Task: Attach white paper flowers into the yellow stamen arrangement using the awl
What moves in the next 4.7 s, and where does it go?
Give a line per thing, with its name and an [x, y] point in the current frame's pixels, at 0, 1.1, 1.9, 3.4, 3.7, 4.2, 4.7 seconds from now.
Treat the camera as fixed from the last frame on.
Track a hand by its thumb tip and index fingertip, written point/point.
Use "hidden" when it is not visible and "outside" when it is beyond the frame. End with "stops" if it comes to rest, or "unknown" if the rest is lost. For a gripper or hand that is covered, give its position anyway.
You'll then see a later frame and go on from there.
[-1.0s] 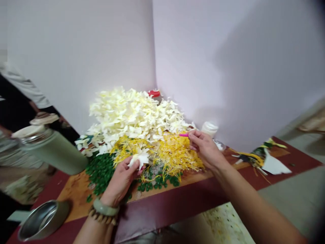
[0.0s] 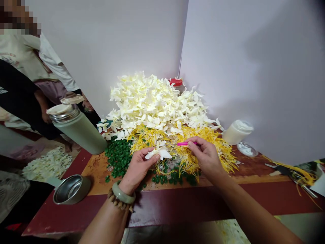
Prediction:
pink-handled glue awl: [182, 144] [183, 145] [183, 148] [183, 148] [239, 136] [272, 157] hidden
white paper flower: [159, 153] [160, 154] [161, 156] [156, 151] [153, 150] stops
left hand: [162, 156]/[161, 152] [162, 158]/[161, 152] [162, 159]/[162, 154] [157, 154]/[158, 151] [155, 152]/[154, 149] stops
right hand: [187, 143]/[185, 145] [186, 144]/[184, 146] [187, 144]/[186, 149] [187, 146]/[184, 147] [244, 140]/[237, 139] [266, 158]/[262, 158] [265, 157]/[268, 154]

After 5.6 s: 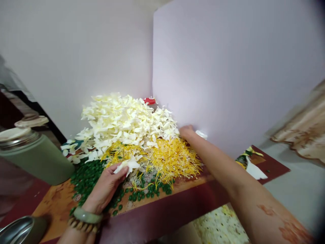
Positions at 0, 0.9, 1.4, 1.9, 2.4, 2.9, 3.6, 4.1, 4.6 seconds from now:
white paper petal piece: hidden [166, 117] [153, 134] [132, 150] [130, 153] [128, 154] [127, 156] [125, 165] [124, 166]
left hand: [130, 167]/[131, 167] [129, 168]/[131, 167] [131, 169]/[134, 170] [134, 171]/[136, 175] [133, 169]/[134, 174] [132, 168]/[131, 176] [130, 168]/[131, 173] [128, 168]/[127, 173] [127, 167]/[122, 152]
right hand: [179, 135]/[180, 132] [171, 123]/[168, 123] [149, 134]/[148, 135] [140, 147]/[139, 145] [138, 150]/[136, 148] [138, 151]/[134, 149] [137, 154]/[131, 155] [133, 158]/[128, 162] [132, 160]/[127, 164]

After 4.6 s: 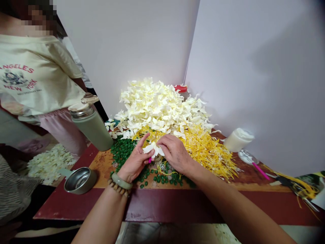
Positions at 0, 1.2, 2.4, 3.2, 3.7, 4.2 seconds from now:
white paper flower: [154, 150] [149, 146] [155, 148] [162, 159] [163, 160] [158, 154]
pink-handled awl: [150, 160] [147, 156] [149, 158] [153, 169] hidden hidden
white paper petal piece: [153, 148] [149, 145] [156, 147] [163, 158] [163, 159] [158, 153]
left hand: [156, 151]/[152, 135] [151, 147]/[151, 145] [154, 149]/[154, 146] [163, 160]/[162, 159] [163, 162]/[162, 159] [158, 155]/[160, 151]
right hand: [161, 145]/[156, 148] [155, 154]/[154, 153] [168, 142]/[166, 140] [168, 142]/[166, 138] [164, 147]/[162, 143] [159, 148]/[157, 149]

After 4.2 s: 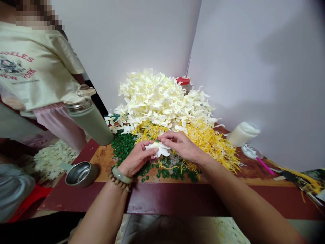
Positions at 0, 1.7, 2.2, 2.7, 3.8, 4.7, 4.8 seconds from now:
white paper flower: [159, 149] [154, 146] [154, 144] [151, 142] [156, 140] [148, 136] [148, 138]
pink-handled awl: hidden [156, 150] [155, 151] hidden [163, 138] [151, 144] [151, 145]
white paper petal piece: [159, 148] [154, 145] [154, 143] [151, 141] [155, 139] [148, 135] [148, 136]
left hand: [159, 149]/[161, 146] [151, 139]/[156, 141] [149, 138]/[154, 134] [154, 143]/[155, 134] [148, 138]/[153, 139] [134, 132]/[142, 131] [133, 131]/[141, 134]

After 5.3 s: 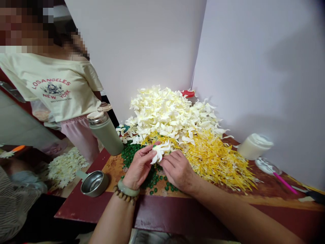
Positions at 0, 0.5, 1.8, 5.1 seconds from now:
white paper flower: [160, 150] [159, 151] [167, 164] hidden
white paper petal piece: [160, 149] [159, 150] [167, 162] hidden
left hand: [157, 152]/[159, 144] [158, 151]/[157, 147] [171, 163]/[170, 165] unknown
right hand: [163, 164]/[163, 167] [161, 168]/[163, 165] [169, 159]/[171, 160] [184, 138]/[183, 139]

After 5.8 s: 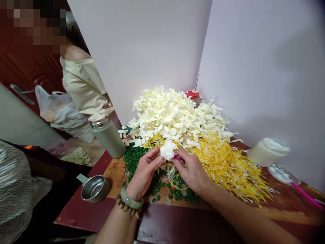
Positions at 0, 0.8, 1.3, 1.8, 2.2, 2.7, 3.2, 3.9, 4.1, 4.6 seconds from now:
pink-handled awl: [176, 157] [177, 158] [178, 159] [177, 154] [175, 157] [174, 157] [173, 158] [180, 150] stops
left hand: [163, 156]/[164, 147] [161, 161]/[157, 144] [168, 164]/[164, 151] [162, 155]/[163, 154] [165, 159]/[163, 149] [164, 157]/[167, 155] [163, 154]/[167, 155] stops
right hand: [174, 158]/[172, 161] [167, 162]/[166, 164] [176, 160]/[174, 165] [177, 156]/[173, 154] [176, 159]/[174, 160] [175, 160]/[170, 158] [174, 161]/[169, 159] [177, 149]/[179, 153] [177, 149]/[180, 152] [177, 152]/[178, 154]

